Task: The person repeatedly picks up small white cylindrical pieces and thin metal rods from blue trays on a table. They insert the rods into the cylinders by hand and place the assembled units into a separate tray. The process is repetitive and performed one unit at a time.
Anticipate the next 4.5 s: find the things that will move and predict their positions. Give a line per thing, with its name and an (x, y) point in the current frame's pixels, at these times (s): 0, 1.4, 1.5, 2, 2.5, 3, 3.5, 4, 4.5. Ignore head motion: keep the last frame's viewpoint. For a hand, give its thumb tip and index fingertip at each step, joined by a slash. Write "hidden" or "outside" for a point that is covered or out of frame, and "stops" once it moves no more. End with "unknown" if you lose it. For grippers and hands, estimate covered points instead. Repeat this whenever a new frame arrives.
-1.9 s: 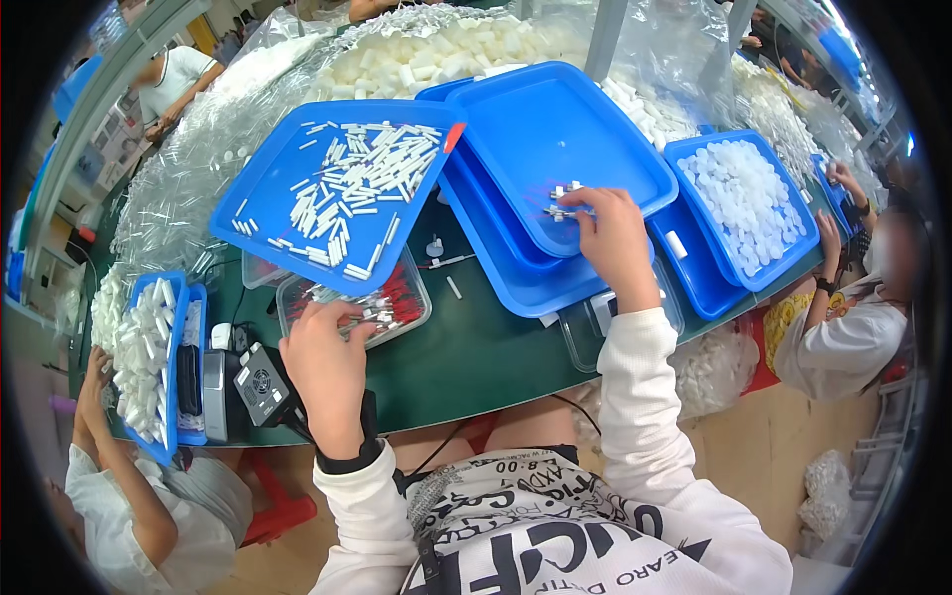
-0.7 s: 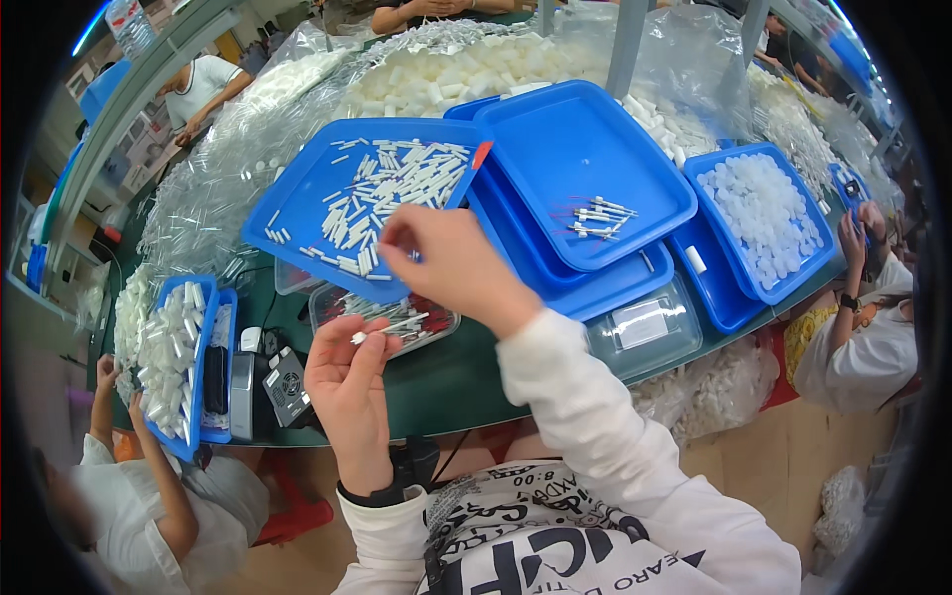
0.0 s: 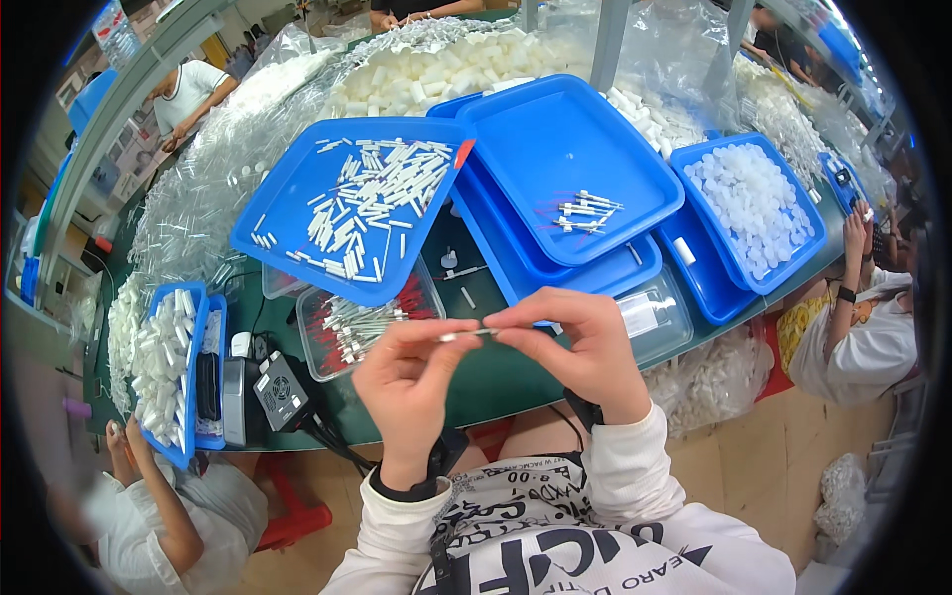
thin red-tipped rod with white collar: (458, 336) (583, 206) hidden hidden hidden hidden hidden hidden hidden
thin red-tipped rod with white collar: hidden hidden hidden hidden (371, 319) (464, 329) (487, 341) (510, 359) (521, 349)
small white cylinder: hidden hidden hidden hidden (453, 181) (515, 329) (556, 325) (564, 354) (558, 345)
left hand: (460, 337)/(449, 320) (363, 337)/(350, 323) (371, 339)/(358, 323) (347, 340)/(342, 338) (388, 344)/(393, 346) (493, 329)/(488, 314) (491, 349)/(489, 335) (511, 364)/(514, 351) (516, 356)/(519, 340)
right hand: (506, 332)/(496, 310) (593, 197)/(599, 180) (530, 201)/(535, 180) (383, 273)/(377, 266) (451, 202)/(449, 186) (517, 339)/(512, 322) (552, 334)/(555, 320) (563, 362)/(562, 343) (558, 353)/(558, 331)

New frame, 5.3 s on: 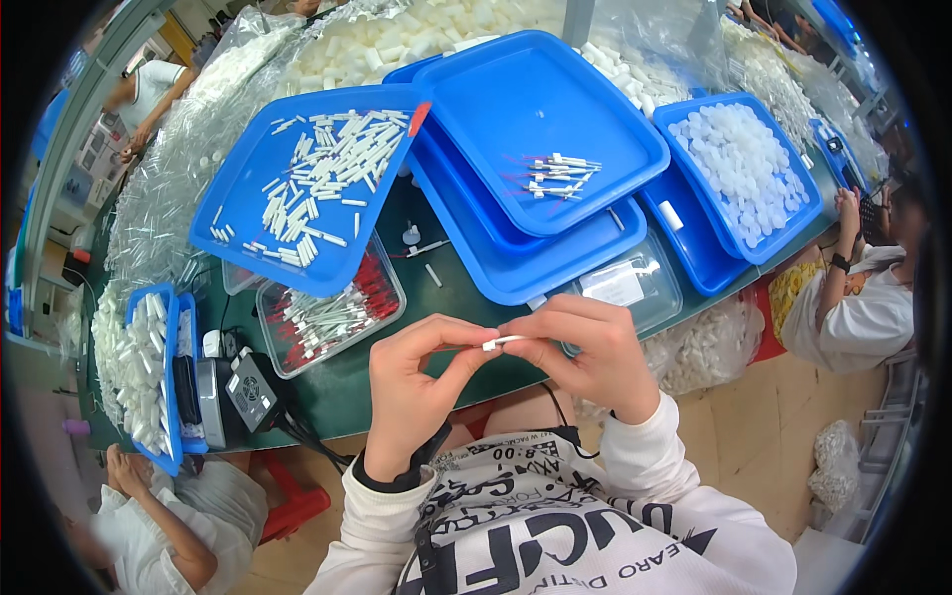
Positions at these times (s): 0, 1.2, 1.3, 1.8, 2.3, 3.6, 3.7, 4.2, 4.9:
thin red-tipped rod with white collar: hidden (308, 320) (321, 323) (401, 309) (460, 310) (468, 354) (469, 356) (566, 190) hidden
small white cylinder: hidden (345, 199) (367, 228) (469, 319) (498, 300) (490, 348) (491, 350) (579, 189) hidden
left hand: (487, 350)/(484, 322) (308, 317)/(281, 283) (322, 322)/(298, 287) (406, 310)/(386, 289) (444, 321)/(444, 305) (466, 361)/(452, 343) (463, 361)/(451, 342) (336, 316)/(323, 298) (343, 316)/(331, 301)
right hand: (516, 344)/(517, 332) (355, 214)/(363, 197) (382, 240)/(384, 222) (484, 326)/(470, 310) (504, 303)/(504, 290) (501, 355)/(499, 334) (506, 351)/(505, 329) (587, 190)/(593, 183) (356, 201)/(361, 188)

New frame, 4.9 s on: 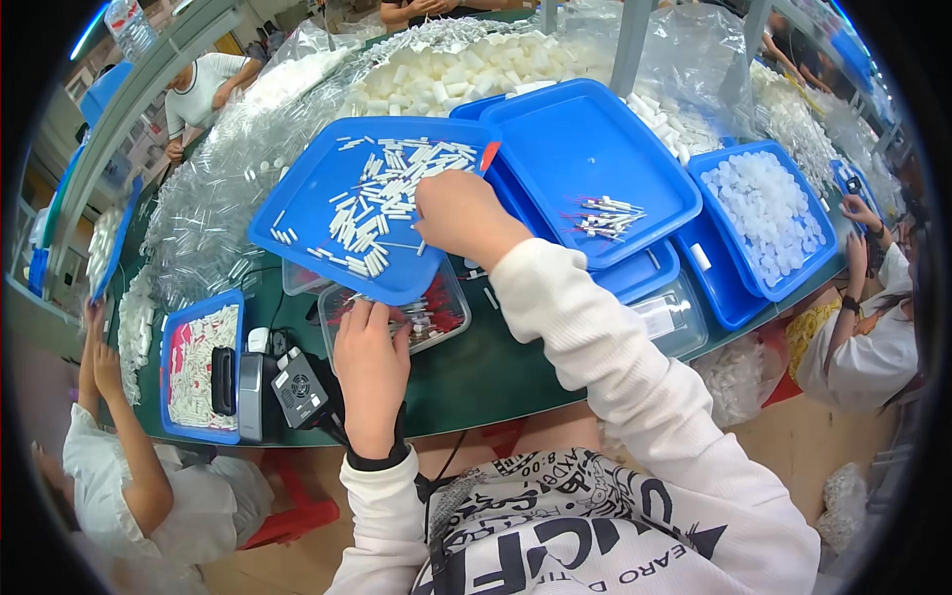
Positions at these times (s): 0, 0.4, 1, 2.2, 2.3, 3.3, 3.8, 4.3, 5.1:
thin red-tipped rod with white collar: hidden (380, 334) (404, 350) (529, 353) (533, 361) (521, 362) (603, 217) hidden hidden
small white cylinder: hidden (452, 182) (540, 318) (567, 344) (559, 355) (539, 356) (613, 217) hidden hidden
left hand: (401, 327)/(393, 312) (380, 331)/(382, 321) (408, 341)/(394, 337) (531, 361)/(528, 344) (536, 364)/(533, 349) (524, 369)/(522, 350) (424, 330)/(429, 315) (398, 330)/(394, 322) (429, 344)/(442, 318)
right hand: (423, 223)/(428, 212) (460, 183)/(462, 175) (543, 330)/(537, 312) (570, 346)/(569, 332) (562, 353)/(562, 341) (556, 354)/(553, 345) (617, 216)/(620, 213) (509, 214)/(511, 206) (493, 268)/(482, 256)

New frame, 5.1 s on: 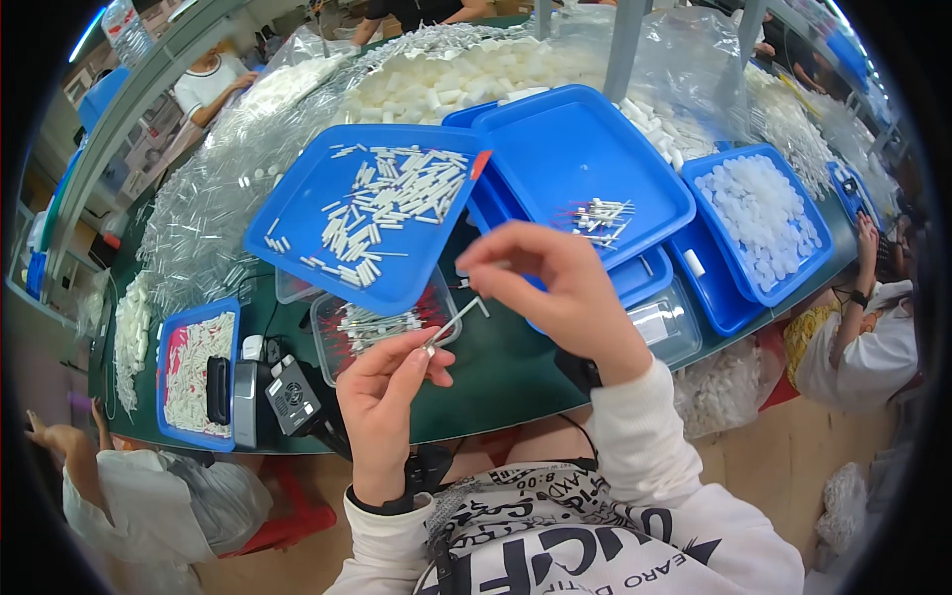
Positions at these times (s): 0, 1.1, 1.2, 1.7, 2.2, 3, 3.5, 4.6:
thin red-tipped rod with white collar: (449, 324) (550, 367) (543, 363) (536, 379) (530, 396) (511, 348) (591, 205) hidden
small white cylinder: (464, 281) (577, 358) (571, 359) (553, 376) (557, 384) (525, 347) (607, 207) hidden
left hand: (418, 353)/(430, 328) (548, 384)/(555, 357) (533, 373)/(540, 353) (525, 383)/(534, 367) (526, 398)/(528, 382) (488, 388)/(475, 343) (371, 332)/(371, 323) (342, 333)/(349, 320)
right hand: (480, 278)/(470, 265) (578, 362)/(580, 347) (576, 363)/(581, 353) (555, 378)/(560, 368) (550, 384)/(553, 378) (538, 346)/(541, 339) (590, 210)/(596, 192) (361, 240)/(358, 227)

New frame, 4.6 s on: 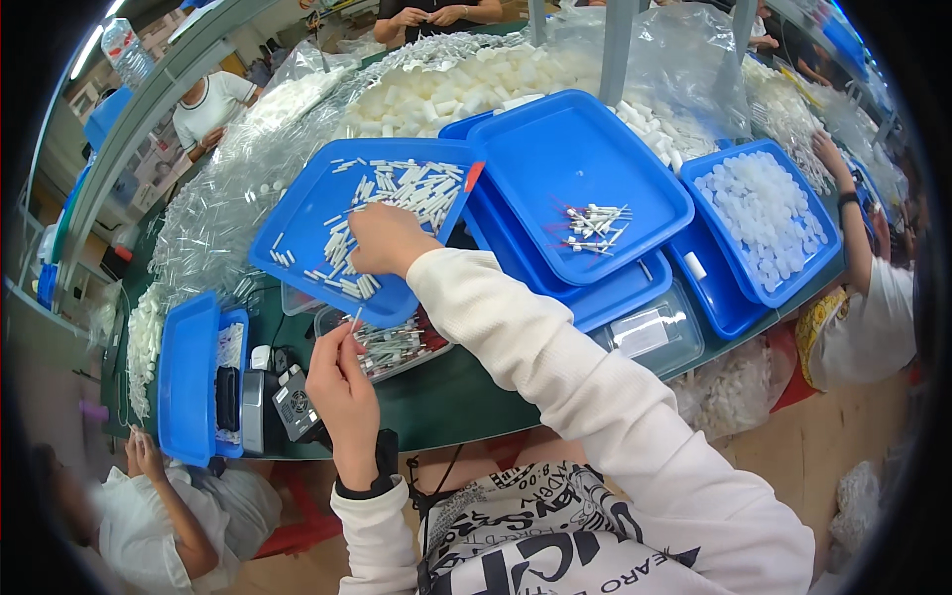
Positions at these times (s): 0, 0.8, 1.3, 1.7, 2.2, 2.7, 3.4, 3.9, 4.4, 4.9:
thin red-tipped rod with white collar: (354, 321) (413, 354) (549, 351) (553, 358) (531, 358) (525, 375) (586, 203) hidden hidden hidden
small white cylinder: hidden (377, 223) (604, 338) (586, 349) (566, 349) (540, 375) hidden hidden hidden hidden
thin red-tipped rod with white collar: hidden hidden hidden hidden hidden hidden hidden hidden (377, 353) (473, 353)
left hand: (345, 342)/(352, 329) (401, 377)/(416, 356) (525, 368)/(539, 350) (523, 371)/(543, 356) (510, 371)/(507, 345) (503, 377)/(504, 368) (380, 342)/(376, 329) (365, 337)/(360, 331) (358, 348)/(358, 335) (460, 364)/(465, 344)
right hand: (364, 251)/(361, 238) (375, 230)/(374, 216) (617, 339)/(593, 324) (602, 352)/(583, 339) (570, 359)/(566, 346) (551, 378)/(544, 364) (598, 204)/(595, 193) (438, 196)/(434, 186) (422, 196)/(424, 188) (498, 341)/(487, 324)

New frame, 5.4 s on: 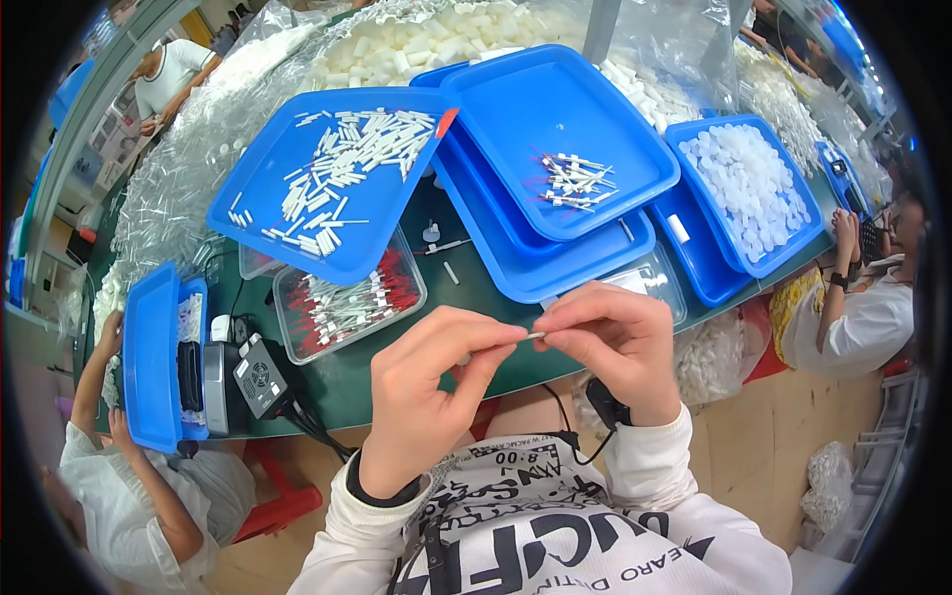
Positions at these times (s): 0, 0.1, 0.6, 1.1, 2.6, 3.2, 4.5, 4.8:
thin red-tipped rod with white collar: (518, 338) (526, 340) (549, 357) (516, 324) (516, 371) (513, 365) hidden hidden
small white cylinder: (541, 335) (555, 335) (571, 355) (557, 319) (538, 371) (532, 363) hidden hidden
left hand: (499, 345)/(513, 332) (503, 349)/(518, 335) (523, 362)/(540, 349) (500, 351)/(501, 318) (507, 371)/(507, 356) (500, 368)/(499, 353) (340, 312)/(337, 309) (327, 315)/(326, 305)
right hand: (556, 337)/(543, 321) (562, 342)/(550, 325) (578, 359)/(569, 343) (566, 326)/(566, 313) (548, 380)/(542, 368) (545, 367)/(538, 350) (495, 222)/(503, 214) (478, 350)/(488, 342)

